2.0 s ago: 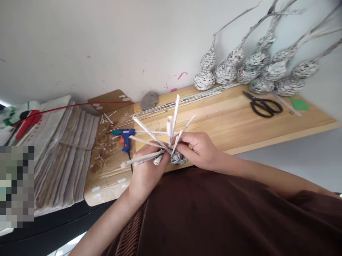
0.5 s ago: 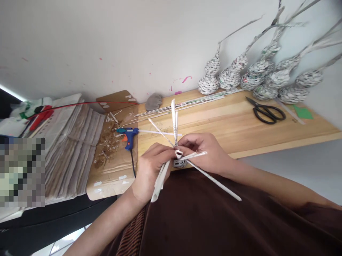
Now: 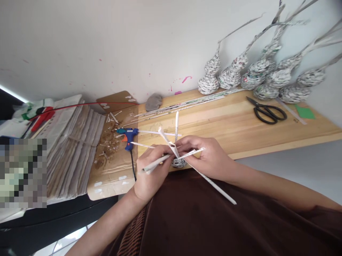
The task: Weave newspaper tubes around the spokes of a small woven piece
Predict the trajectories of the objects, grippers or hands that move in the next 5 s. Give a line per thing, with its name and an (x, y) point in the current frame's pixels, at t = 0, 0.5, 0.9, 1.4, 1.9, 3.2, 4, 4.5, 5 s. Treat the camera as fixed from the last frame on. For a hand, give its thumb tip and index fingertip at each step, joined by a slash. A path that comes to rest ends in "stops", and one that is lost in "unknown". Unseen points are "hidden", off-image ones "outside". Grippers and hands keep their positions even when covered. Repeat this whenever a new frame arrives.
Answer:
small woven newspaper piece with tube spokes: (178, 158) (179, 156) (180, 157) (172, 151) (171, 151) (167, 153) (169, 154) stops
left hand: (172, 153)/(173, 153) (175, 151)/(176, 150) (177, 152)/(176, 150) (165, 149)/(171, 148) (163, 153)/(169, 153) (164, 154)/(168, 153) (159, 149)/(164, 148) (161, 147)/(164, 148) (165, 147)/(167, 147)
right hand: (185, 155)/(173, 149) (184, 150)/(181, 149) (183, 152)/(183, 148) (179, 157)/(178, 148) (173, 152)/(170, 138) (173, 152)/(170, 155) (168, 147)/(169, 147) (172, 152)/(175, 153) (171, 152)/(169, 150)

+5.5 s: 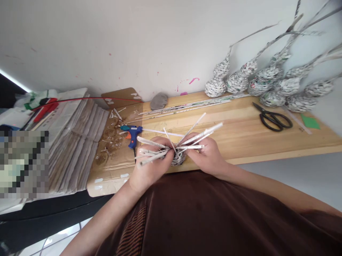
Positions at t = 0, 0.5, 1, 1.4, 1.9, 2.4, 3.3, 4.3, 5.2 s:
left hand: (170, 149)/(175, 149) (174, 157)/(183, 157) (176, 161)/(185, 163) (180, 155)/(181, 150) (175, 151)/(175, 150) (176, 152)/(177, 151) (176, 154)/(179, 150) (172, 148)/(174, 147) (172, 153)/(172, 152)
right hand: (183, 148)/(180, 147) (181, 147)/(180, 148) (180, 148)/(181, 149) (178, 152)/(179, 151) (182, 155)/(179, 152) (182, 152)/(181, 151) (181, 148)/(179, 148) (175, 146)/(173, 145) (181, 151)/(179, 149)

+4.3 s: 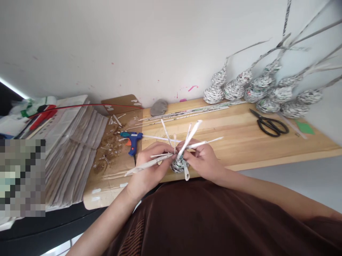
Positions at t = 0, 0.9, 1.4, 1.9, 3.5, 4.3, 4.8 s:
right hand: (178, 153)/(176, 153) (184, 158)/(182, 157) (183, 157)/(181, 155) (182, 156)/(179, 156) (185, 169)/(178, 167) (184, 157)/(184, 160) (184, 156)/(179, 155)

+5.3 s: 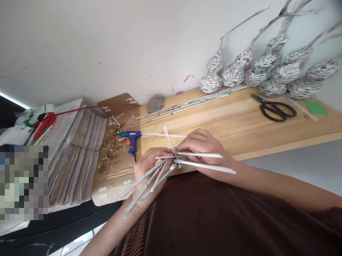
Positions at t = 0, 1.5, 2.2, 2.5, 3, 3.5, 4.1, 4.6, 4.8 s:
left hand: (173, 159)/(174, 159) (171, 153)/(171, 151) (173, 160)/(180, 157) (175, 160)/(185, 159) (178, 165)/(186, 159) (173, 157)/(168, 156) (175, 161)/(178, 155) (176, 163)/(180, 162) (174, 162)/(175, 162)
right hand: (182, 153)/(179, 155) (178, 154)/(179, 154) (177, 150)/(182, 151) (179, 149)/(181, 152) (179, 147)/(176, 151) (180, 154)/(176, 157) (183, 155)/(181, 146) (187, 157)/(188, 158) (187, 154)/(182, 156)

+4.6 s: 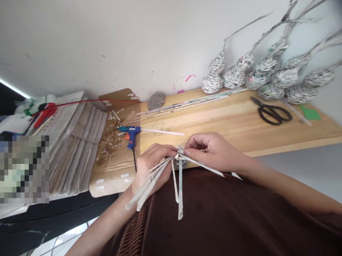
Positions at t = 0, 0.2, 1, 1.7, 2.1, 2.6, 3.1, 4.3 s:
small woven newspaper piece with tube spokes: (180, 157) (178, 156) (173, 153) (175, 154) (175, 150) (175, 151) (176, 154) (176, 154)
left hand: (174, 158)/(178, 157) (172, 157)/(172, 157) (172, 152)/(168, 153) (168, 149)/(167, 150) (169, 144)/(165, 137) (169, 145)/(166, 136) (172, 146)/(169, 136) (174, 148)/(174, 146)
right hand: (184, 153)/(186, 154) (185, 149)/(180, 152) (175, 152)/(176, 148) (176, 146)/(181, 146) (183, 137)/(188, 131) (180, 145)/(177, 143) (179, 147)/(175, 146) (179, 146)/(182, 148)

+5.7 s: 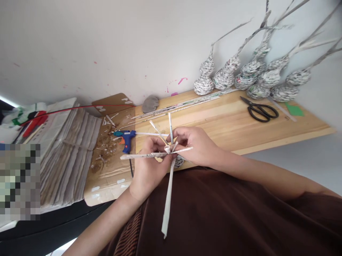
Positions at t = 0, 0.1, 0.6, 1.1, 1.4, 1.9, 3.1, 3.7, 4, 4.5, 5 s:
small woven newspaper piece with tube spokes: (176, 155) (175, 155) (173, 156) (172, 155) (172, 154) (172, 156) (167, 151) (161, 148) (160, 150) (157, 151) (159, 149)
left hand: (173, 153)/(164, 146) (173, 152)/(164, 142) (172, 150)/(163, 142) (169, 150)/(162, 141) (168, 151)/(163, 141) (167, 155)/(166, 148) (175, 155)/(171, 139) (175, 158)/(169, 143) (173, 161)/(168, 146) (171, 163)/(164, 151) (172, 161)/(168, 146)
right hand: (173, 147)/(170, 146) (174, 147)/(167, 142) (177, 149)/(172, 140) (178, 151)/(167, 139) (176, 151)/(166, 138) (178, 149)/(168, 135) (173, 145)/(170, 129) (170, 147)/(161, 140) (168, 146)/(165, 139) (162, 157)/(162, 150) (168, 151)/(169, 146)

